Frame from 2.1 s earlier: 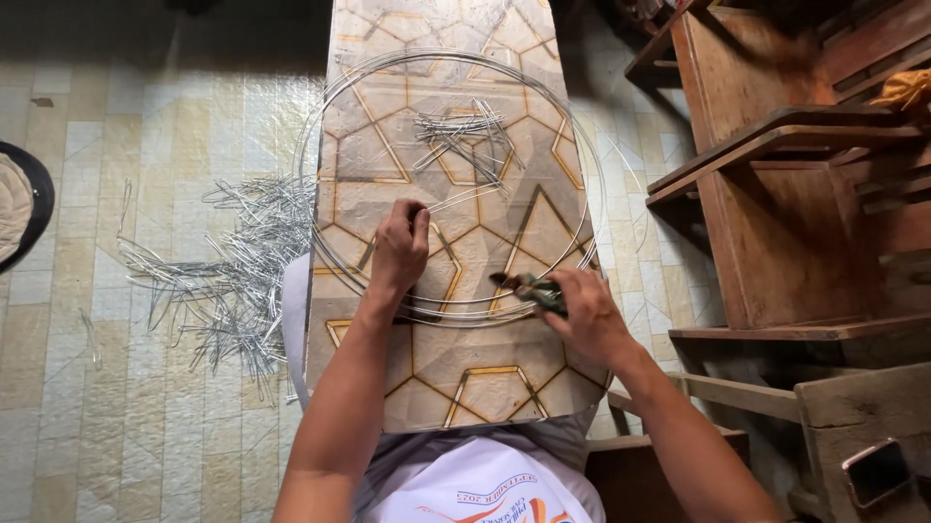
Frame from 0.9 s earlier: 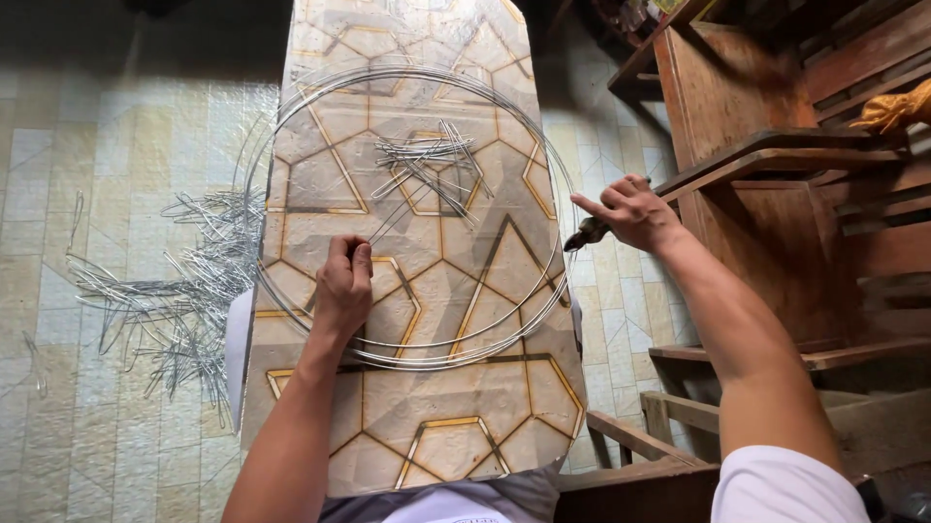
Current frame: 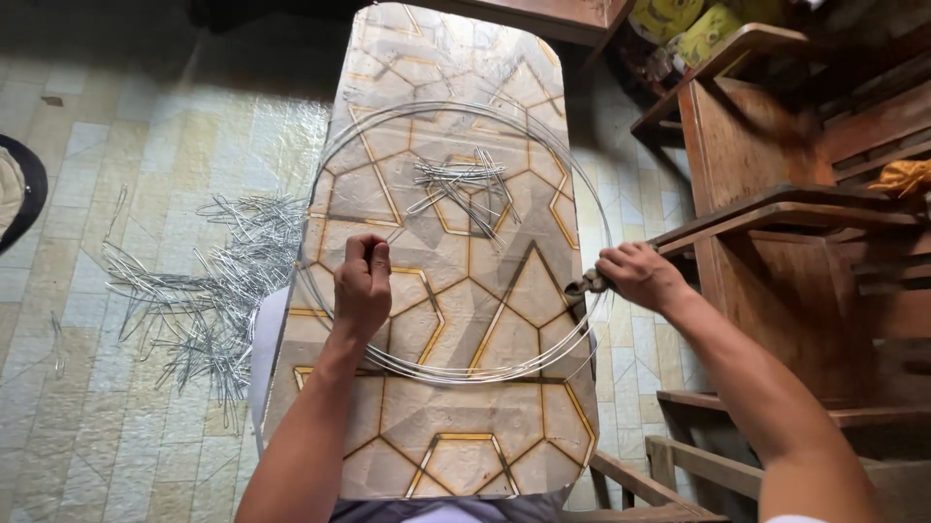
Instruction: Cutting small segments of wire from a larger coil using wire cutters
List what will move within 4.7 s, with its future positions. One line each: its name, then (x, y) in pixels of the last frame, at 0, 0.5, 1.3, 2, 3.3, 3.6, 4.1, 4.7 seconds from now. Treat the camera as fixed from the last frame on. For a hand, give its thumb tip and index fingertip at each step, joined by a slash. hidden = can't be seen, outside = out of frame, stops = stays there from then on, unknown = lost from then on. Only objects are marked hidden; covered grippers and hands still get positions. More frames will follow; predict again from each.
green-handled wire cutters: (591, 283) (536, 359) (500, 341) (519, 312) stops
large coil of silver wire: (451, 243) (484, 250) (486, 296) (486, 296) (492, 280) (486, 269) (484, 267) (478, 254)
small bunch of short wire segments: (396, 235) (374, 206) (415, 279) (429, 274) (443, 303) (422, 298) (424, 301) (409, 289)
left hand: (379, 245)/(383, 248) (341, 237)/(346, 240) (400, 281)/(400, 280) (398, 284)/(399, 280) (466, 333)/(476, 339) (449, 326)/(468, 313) (430, 301)/(439, 294) (389, 268)/(400, 254)
right hand: (600, 277)/(601, 268) (558, 391)/(559, 367) (477, 379)/(498, 362) (442, 394)/(450, 353) (473, 338)/(474, 326) (455, 345)/(463, 350) (469, 341)/(475, 336) (468, 336)/(472, 334)

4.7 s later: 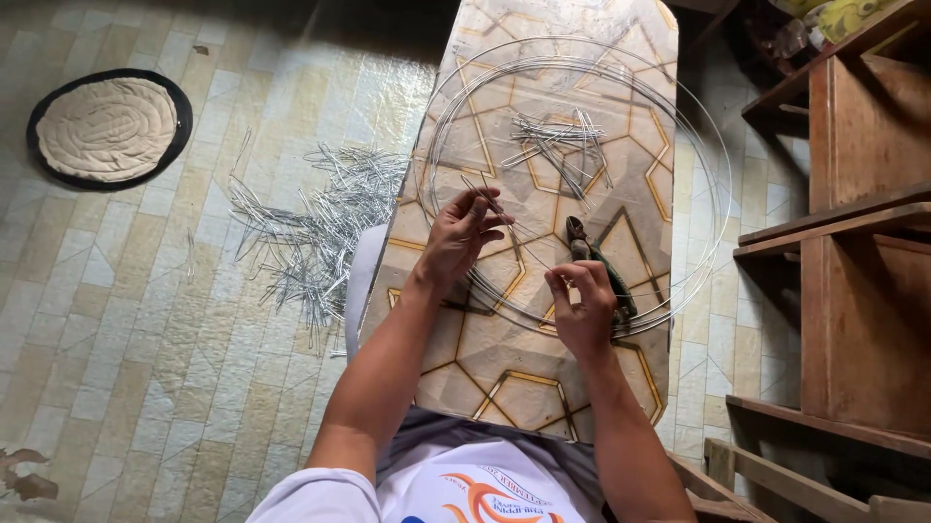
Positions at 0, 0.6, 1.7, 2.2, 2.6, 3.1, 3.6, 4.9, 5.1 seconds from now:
small bunch of short wire segments: (499, 222) (498, 228) (498, 222) (495, 214) (498, 219) (500, 241) stops
left hand: (484, 200)/(495, 189) (481, 202)/(492, 182) (488, 206)/(497, 203) (487, 203)/(494, 203) (491, 209)/(498, 207) (541, 268)/(545, 257) (546, 276)/(544, 261) stops
right hand: (550, 272)/(554, 270) (548, 273)/(552, 271) (548, 274)/(553, 270) (531, 275)/(543, 256) (539, 265)/(541, 259) (544, 271)/(546, 272) (549, 272)/(550, 274) stops

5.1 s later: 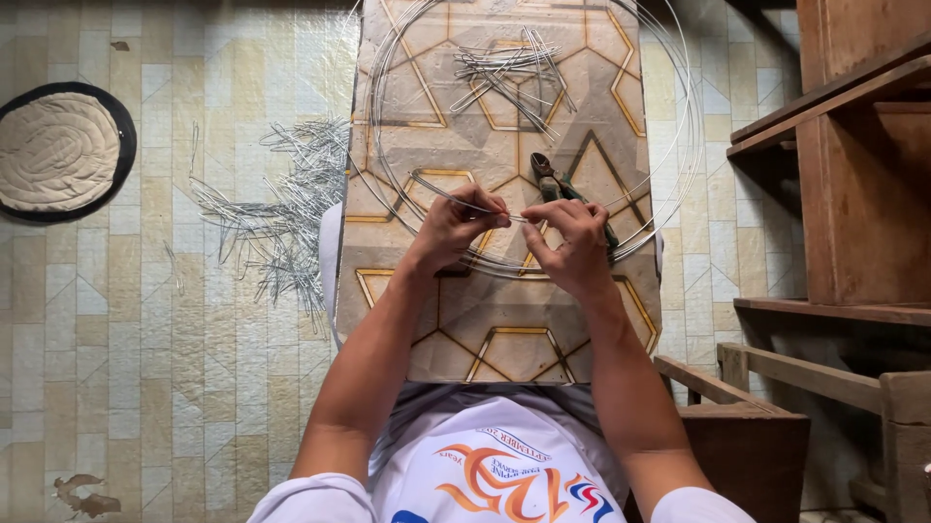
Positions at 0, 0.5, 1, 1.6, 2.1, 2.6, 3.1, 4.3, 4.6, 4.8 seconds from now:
small bunch of short wire segments: (460, 199) (463, 186) (464, 187) (463, 189) (463, 189) (472, 201) hidden (490, 169) stops
left hand: (510, 224)/(504, 213) (513, 216)/(512, 205) (513, 213)/(506, 204) (511, 212)/(503, 204) (514, 217)/(506, 208) (514, 218)/(508, 209) (493, 189)/(486, 182) (526, 221)/(529, 217) (523, 208)/(523, 206) (522, 210)/(522, 208)
right hand: (522, 225)/(521, 217) (520, 221)/(523, 220) (522, 220)/(524, 219) (530, 218)/(526, 216) (531, 217)/(524, 216) (529, 220)/(522, 218) (529, 217)/(522, 219) (533, 222)/(539, 215) (565, 211)/(591, 208) (518, 233)/(565, 229)

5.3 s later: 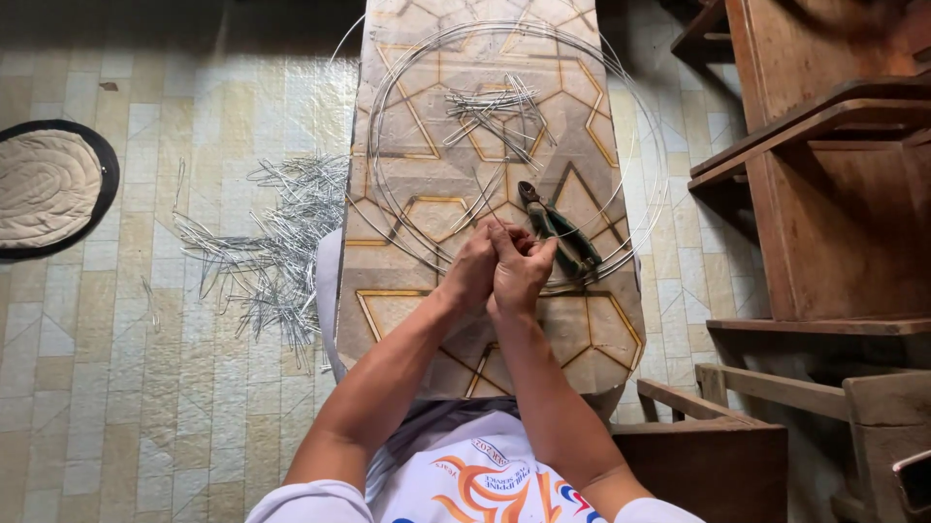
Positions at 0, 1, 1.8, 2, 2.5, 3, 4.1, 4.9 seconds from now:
left hand: (508, 249)/(522, 235) (516, 244)/(513, 246) (516, 248)/(515, 242) (501, 230)/(499, 227) (494, 215)/(496, 213) (495, 213)/(494, 216) (496, 209)/(496, 213) (493, 216)/(494, 220)
right hand: (487, 218)/(540, 228) (520, 219)/(531, 229) (530, 225)/(528, 238) (553, 208)/(547, 220) (547, 203)/(537, 219) (491, 220)/(489, 209) (494, 214)/(496, 213) (496, 219)/(493, 218)

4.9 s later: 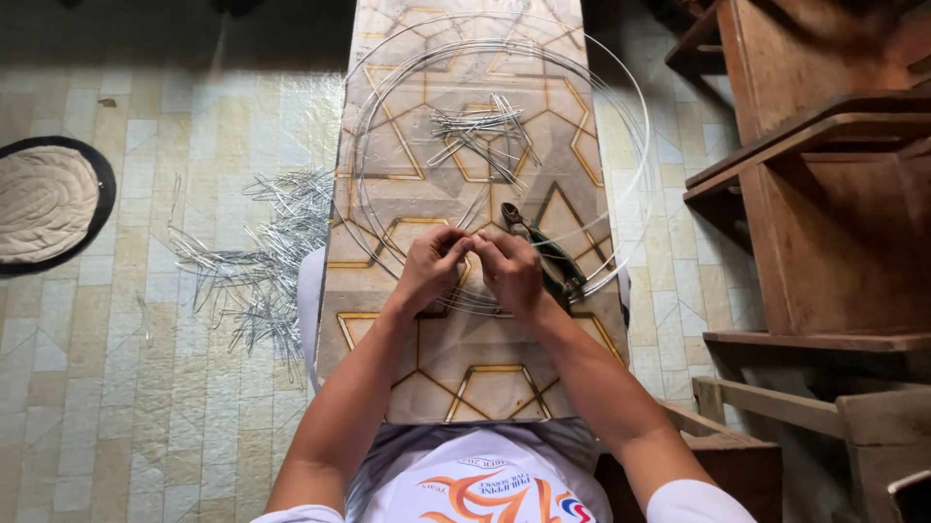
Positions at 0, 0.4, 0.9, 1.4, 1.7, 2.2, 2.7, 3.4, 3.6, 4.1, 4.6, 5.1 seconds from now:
large coil of silver wire: (498, 174) (494, 183) (491, 180) (493, 179) (494, 179) (494, 179) (494, 179) (494, 186) (491, 184) (496, 189) (503, 184) (520, 206)
left hand: (471, 238)/(473, 241) (456, 231)/(460, 233) (455, 228)/(459, 227) (461, 236)/(461, 238) (462, 237)/(464, 241) (466, 240)/(468, 243) (443, 226)/(447, 226) (495, 267)/(494, 261) (494, 273)/(493, 265) (497, 273)/(492, 272) (498, 276)/(486, 280) (468, 267)/(465, 264)
right hand: (473, 242)/(469, 241) (483, 247)/(483, 242) (518, 270)/(508, 271) (515, 254)/(522, 265) (518, 253)/(525, 265) (522, 250)/(529, 254) (544, 239)/(542, 237) (526, 371)/(522, 372) outside (609, 168)/(624, 184) (659, 221)/(647, 215) (622, 318)/(620, 334)

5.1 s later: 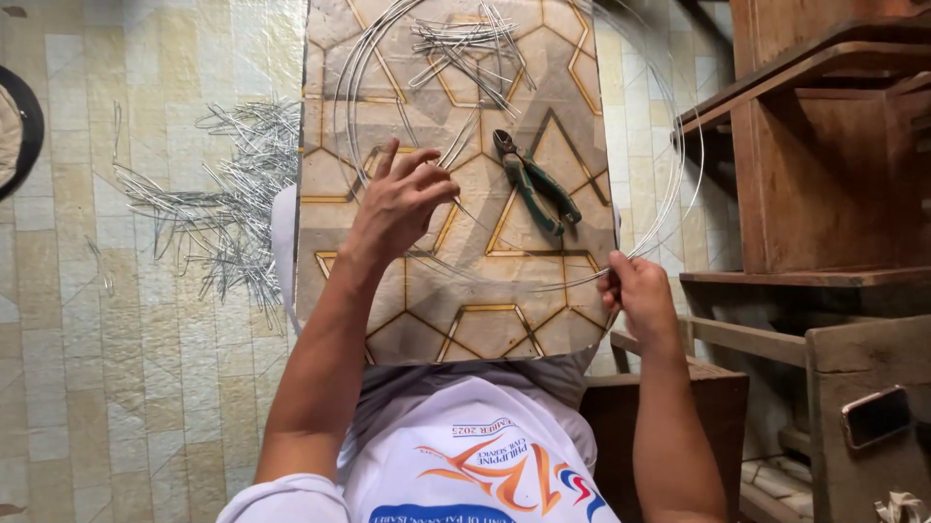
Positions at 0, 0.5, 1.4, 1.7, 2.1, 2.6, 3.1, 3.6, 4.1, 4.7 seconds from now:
green-handled wire cutters: (535, 183) (526, 181) (509, 314) (512, 305) stops
left hand: (455, 198)/(452, 195) (464, 230)/(459, 229) (479, 238)/(466, 242) (482, 241)/(468, 244) (486, 247)/(471, 249) stops
right hand: (613, 253)/(610, 269) (519, 207)/(538, 183) (519, 318)/(508, 332) (519, 307)/(508, 322) (526, 306)/(520, 321) (521, 312)/(522, 301) (530, 314)/(513, 311) (497, 327)/(507, 330) (498, 315)/(507, 340) (482, 339)/(501, 329)

